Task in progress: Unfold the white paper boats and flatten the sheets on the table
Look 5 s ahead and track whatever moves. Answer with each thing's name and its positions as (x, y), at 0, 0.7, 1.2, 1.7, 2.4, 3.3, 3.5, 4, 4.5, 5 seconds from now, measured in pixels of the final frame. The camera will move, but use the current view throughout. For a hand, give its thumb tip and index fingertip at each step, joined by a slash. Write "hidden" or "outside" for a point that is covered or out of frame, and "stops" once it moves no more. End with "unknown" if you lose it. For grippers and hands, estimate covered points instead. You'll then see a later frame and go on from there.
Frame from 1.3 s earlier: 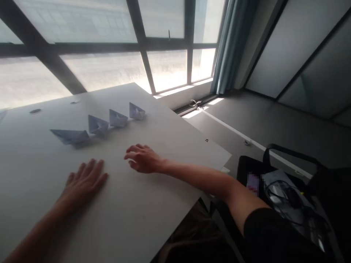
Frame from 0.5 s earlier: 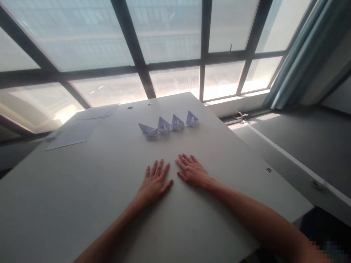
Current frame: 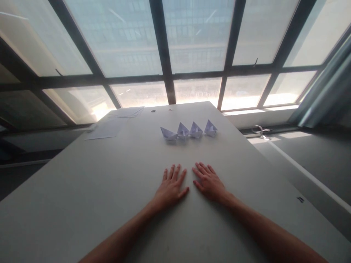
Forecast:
white paper boat: (169, 134) (169, 134) (169, 134) (171, 153) (181, 163) (178, 157) (177, 157) (176, 156) (179, 155) (179, 154)
left hand: (188, 189)/(186, 171) (167, 160)/(170, 157) (167, 135)/(169, 138) (167, 150)/(165, 153) (176, 160)/(176, 148) (171, 156)/(175, 150) (170, 155)/(173, 149) (169, 155)/(168, 146) (170, 152)/(173, 150) (168, 150)/(171, 152)
right hand: (195, 182)/(192, 169) (189, 162)/(188, 164) (184, 158)/(183, 160) (186, 150)/(184, 150) (181, 153)/(181, 156) (194, 146)/(196, 149) (191, 146)/(193, 150) (180, 156)/(184, 163) (190, 151)/(196, 154) (187, 151)/(186, 154)

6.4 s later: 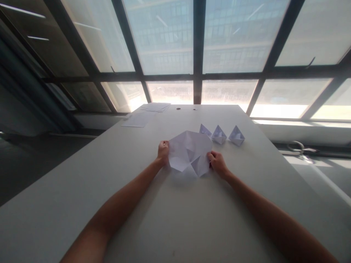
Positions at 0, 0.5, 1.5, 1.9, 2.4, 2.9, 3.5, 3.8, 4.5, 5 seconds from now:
white paper boat: (190, 153) (196, 147) (185, 163) (180, 165) (168, 173) (169, 174) (161, 176) (154, 178) stops
white paper boat: (205, 131) (205, 131) (205, 131) (205, 131) (205, 131) (205, 131) (205, 131) (205, 131) (204, 134) (185, 151)
left hand: (169, 140)/(169, 143) (185, 151)/(178, 143) (189, 160)/(184, 153) (191, 162)/(190, 152) (191, 161)/(191, 151) (187, 155)/(183, 147) (180, 153)/(178, 145) (188, 146)/(185, 140) (180, 145)/(180, 139) (187, 145)/(185, 152)
right hand: (207, 153)/(208, 159) (213, 150)/(213, 156) (208, 159)/(209, 148) (198, 169)/(195, 163) (183, 191)/(179, 192) (185, 199)/(175, 188) (180, 208)/(171, 195) (179, 210)/(169, 193) (207, 143)/(208, 138) (190, 163)/(190, 163)

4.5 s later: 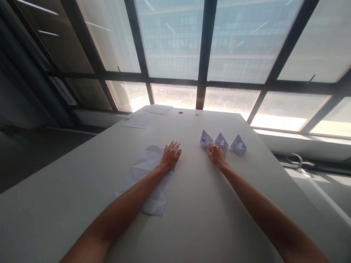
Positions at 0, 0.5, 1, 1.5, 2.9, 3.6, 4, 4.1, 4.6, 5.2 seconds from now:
white paper boat: (206, 140) (188, 157) (195, 170) (197, 172) (199, 170) (197, 167) (198, 155) (197, 155) (187, 167) (163, 178)
left hand: (181, 150)/(181, 144) (188, 150)/(186, 158) (195, 158)/(189, 168) (194, 162)/(196, 162) (192, 162)/(194, 157) (189, 157)/(193, 154) (184, 149)/(185, 147) (181, 146)/(182, 145) (167, 149)/(169, 147) (135, 179)/(139, 170)
right hand: (209, 150)/(209, 145) (191, 170)/(191, 170) (200, 162)/(195, 161) (202, 163)/(200, 165) (210, 156)/(212, 155) (200, 167)/(200, 168) (215, 152)/(210, 156) (216, 151)/(212, 154) (210, 157)/(210, 160) (183, 148)/(184, 149)

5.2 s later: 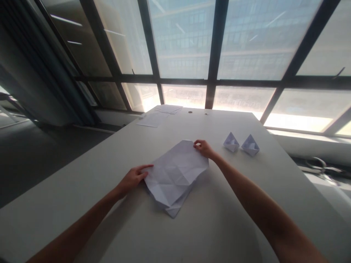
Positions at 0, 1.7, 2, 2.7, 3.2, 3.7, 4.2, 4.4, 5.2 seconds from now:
white paper boat: (177, 173) (165, 179) (170, 175) (176, 169) (175, 171) (179, 169) stops
white paper boat: (231, 143) (231, 143) (231, 143) (231, 143) (231, 143) (231, 143) (235, 141) (209, 146) (212, 160)
left hand: (150, 173)/(153, 165) (149, 177)/(152, 176) (144, 168)/(146, 168) (182, 167)/(186, 159) (183, 148)/(180, 143) (200, 151)/(198, 145) (201, 151)/(204, 146) (203, 147)/(204, 141) (209, 153)/(208, 159)
right hand: (193, 147)/(194, 148) (189, 180)/(187, 171) (186, 185)/(186, 172) (179, 196)/(179, 178) (174, 211)/(175, 185) (189, 181)/(185, 177) (232, 148)/(231, 147) (213, 156)/(211, 158) (219, 151)/(217, 154)

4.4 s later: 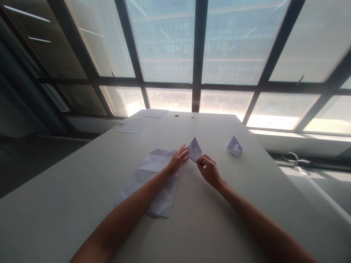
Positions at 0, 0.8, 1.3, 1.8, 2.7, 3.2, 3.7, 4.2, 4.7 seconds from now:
white paper boat: (195, 150) (198, 165) (195, 158) (199, 163) (196, 168) (207, 156) (204, 156) (202, 156) (189, 154)
left hand: (188, 152)/(190, 146) (194, 158)/(194, 164) (188, 152)/(188, 159) (189, 152)/(188, 160) (187, 151)/(188, 155) (191, 156)/(183, 145) (189, 155)/(189, 146) (185, 148)/(187, 148) (169, 143)/(169, 153)
right hand: (198, 161)/(197, 163) (204, 155)/(203, 159) (211, 154)/(212, 157) (209, 154)/(209, 161) (200, 160)/(199, 161) (212, 152)/(212, 157) (215, 151)/(216, 156) (216, 150)/(216, 154) (210, 154)/(209, 152)

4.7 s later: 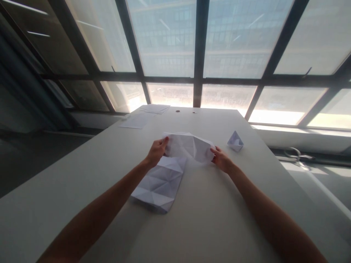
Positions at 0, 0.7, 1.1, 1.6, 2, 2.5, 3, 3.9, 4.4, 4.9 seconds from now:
white paper boat: (189, 148) (154, 176) (156, 177) (153, 177) (151, 179) (157, 178) (149, 176) stops
white paper boat: (235, 142) (235, 142) (235, 142) (235, 142) (235, 142) (235, 142) (235, 142) (230, 141) (190, 152) (199, 162)
left hand: (170, 138)/(170, 147) (138, 177)/(139, 169) (137, 186)/(136, 172) (132, 184)/(139, 179) (141, 163)/(147, 159) (172, 153)/(173, 147) (189, 149)/(187, 141) (191, 153)/(194, 148) (188, 145)/(189, 147) (196, 156)/(200, 156)
right hand: (210, 149)/(209, 147) (181, 150)/(180, 145) (177, 148)/(176, 144) (166, 161)/(169, 158) (163, 171)/(166, 159) (155, 193)/(157, 175) (149, 205)/(149, 185) (235, 147)/(234, 149) (192, 163)/(193, 166) (197, 152)/(196, 155)

